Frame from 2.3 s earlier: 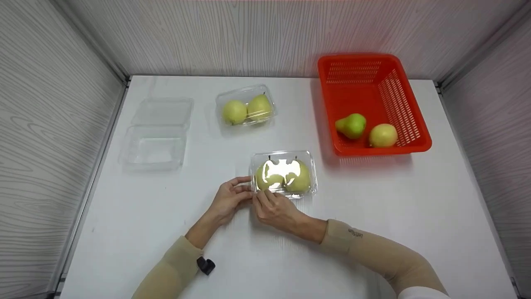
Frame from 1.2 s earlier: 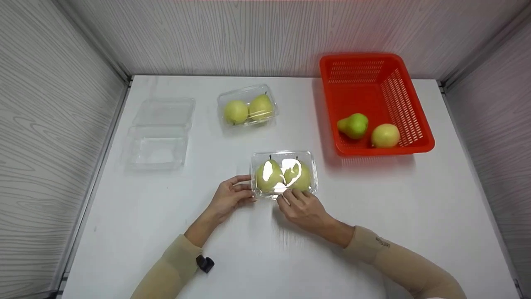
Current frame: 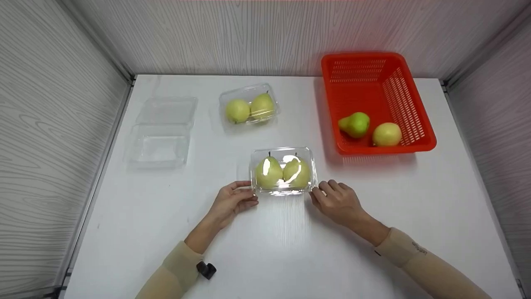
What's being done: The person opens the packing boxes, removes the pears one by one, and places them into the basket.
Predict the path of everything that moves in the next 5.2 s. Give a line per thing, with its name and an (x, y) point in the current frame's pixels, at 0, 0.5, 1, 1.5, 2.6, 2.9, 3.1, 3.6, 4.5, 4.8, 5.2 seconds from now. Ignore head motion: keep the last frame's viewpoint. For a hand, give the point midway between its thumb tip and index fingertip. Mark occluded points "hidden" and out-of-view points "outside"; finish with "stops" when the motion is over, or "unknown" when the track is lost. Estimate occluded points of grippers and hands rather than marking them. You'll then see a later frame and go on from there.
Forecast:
left hand: (250, 185) (257, 191) (275, 198) (290, 196) (296, 191) (295, 191) (295, 191) (294, 191) (281, 188) (269, 185) (252, 181)
right hand: (312, 186) (312, 184) (311, 185) (309, 187) (311, 185) (309, 185) (310, 185) (308, 183) (308, 179) (311, 174) (312, 169)

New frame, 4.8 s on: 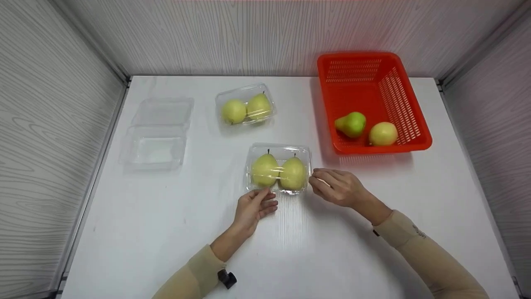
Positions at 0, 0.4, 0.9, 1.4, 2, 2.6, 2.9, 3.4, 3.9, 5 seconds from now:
left hand: (266, 186) (249, 182) (239, 172) (243, 167) (247, 168) (242, 172) (241, 174) (240, 177) (240, 179) (239, 184)
right hand: (308, 175) (309, 170) (308, 162) (308, 152) (309, 137) (304, 125) (301, 118) (299, 111) (298, 110) (297, 117)

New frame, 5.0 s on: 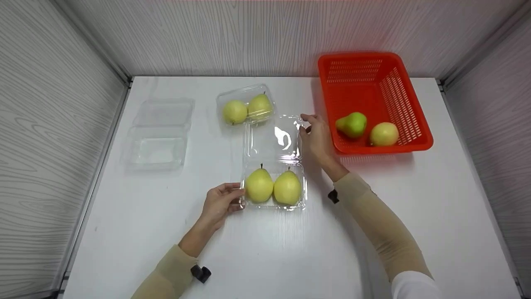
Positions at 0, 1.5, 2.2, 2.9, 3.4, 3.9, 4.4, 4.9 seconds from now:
yellow pear: (259, 186) (259, 186) (259, 186) (258, 187) (258, 190) (258, 188) (259, 184) (264, 176)
right hand: (298, 118) (276, 142) (264, 166) (254, 179) (250, 186) (251, 185) (253, 178) (259, 171)

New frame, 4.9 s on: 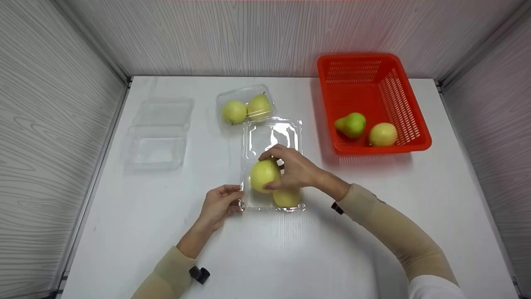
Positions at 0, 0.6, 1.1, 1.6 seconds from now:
yellow pear: (265, 175) (279, 162) (302, 138) (328, 110)
right hand: (259, 171) (274, 158) (298, 131) (324, 102)

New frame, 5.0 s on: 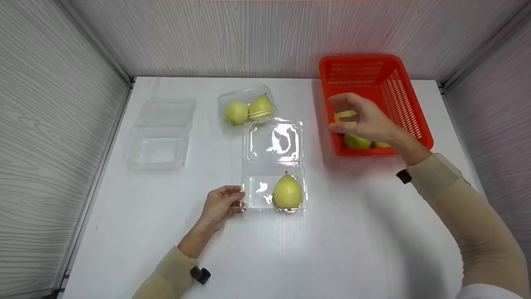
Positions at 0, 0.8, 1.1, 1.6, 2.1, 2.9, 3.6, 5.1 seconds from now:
yellow pear: (287, 192) (287, 192) (287, 192) (287, 192) (284, 193) (276, 195) (275, 194) (304, 159)
right hand: (326, 111) (300, 160) (293, 171) (285, 180) (281, 189) (270, 191) (270, 191) (298, 156)

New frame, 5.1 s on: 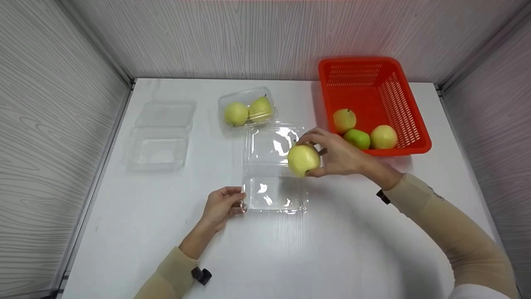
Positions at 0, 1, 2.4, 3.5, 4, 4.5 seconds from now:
yellow pear: (304, 159) (355, 111) (367, 120) stops
right hand: (298, 157) (349, 107) (361, 114) (361, 115) (361, 111) (346, 119)

